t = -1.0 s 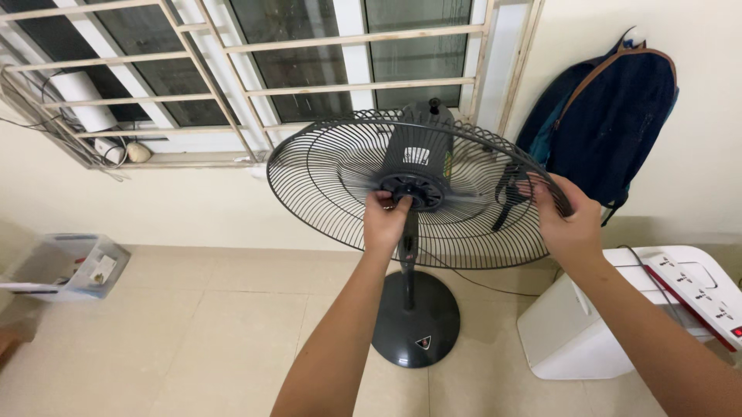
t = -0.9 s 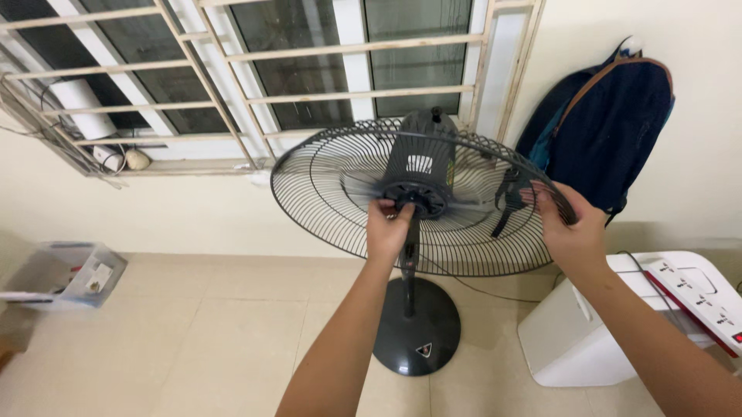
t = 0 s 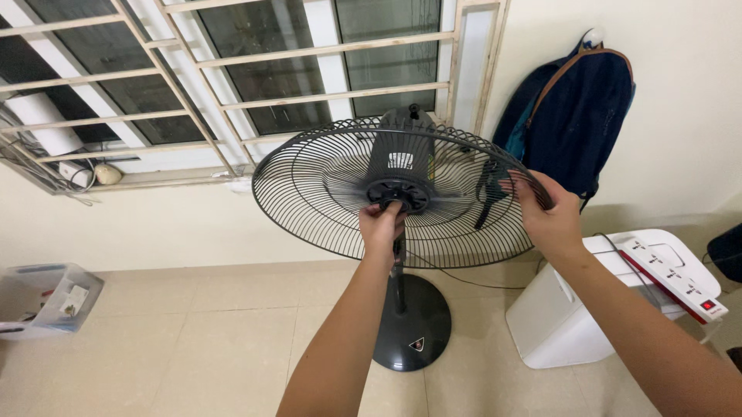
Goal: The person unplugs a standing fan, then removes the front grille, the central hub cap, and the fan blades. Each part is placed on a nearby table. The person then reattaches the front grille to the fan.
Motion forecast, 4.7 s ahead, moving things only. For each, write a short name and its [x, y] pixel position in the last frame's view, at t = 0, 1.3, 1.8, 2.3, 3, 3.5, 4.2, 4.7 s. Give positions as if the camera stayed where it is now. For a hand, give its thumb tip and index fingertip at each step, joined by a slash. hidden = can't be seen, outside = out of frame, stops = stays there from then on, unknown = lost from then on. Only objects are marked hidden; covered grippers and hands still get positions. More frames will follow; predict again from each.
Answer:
left hand: [398, 202]/[383, 206] [402, 191]/[380, 203] [407, 190]/[383, 203] [401, 197]/[377, 206] [391, 202]/[385, 206] [397, 189]/[404, 199] [393, 188]/[404, 201] [396, 185]/[407, 196]

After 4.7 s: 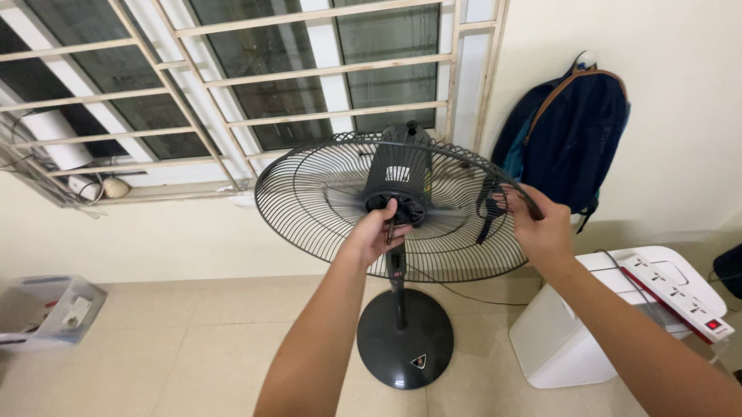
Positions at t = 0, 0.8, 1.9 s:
left hand: [395, 200]/[406, 210] [401, 208]/[380, 227] [393, 206]/[396, 223]

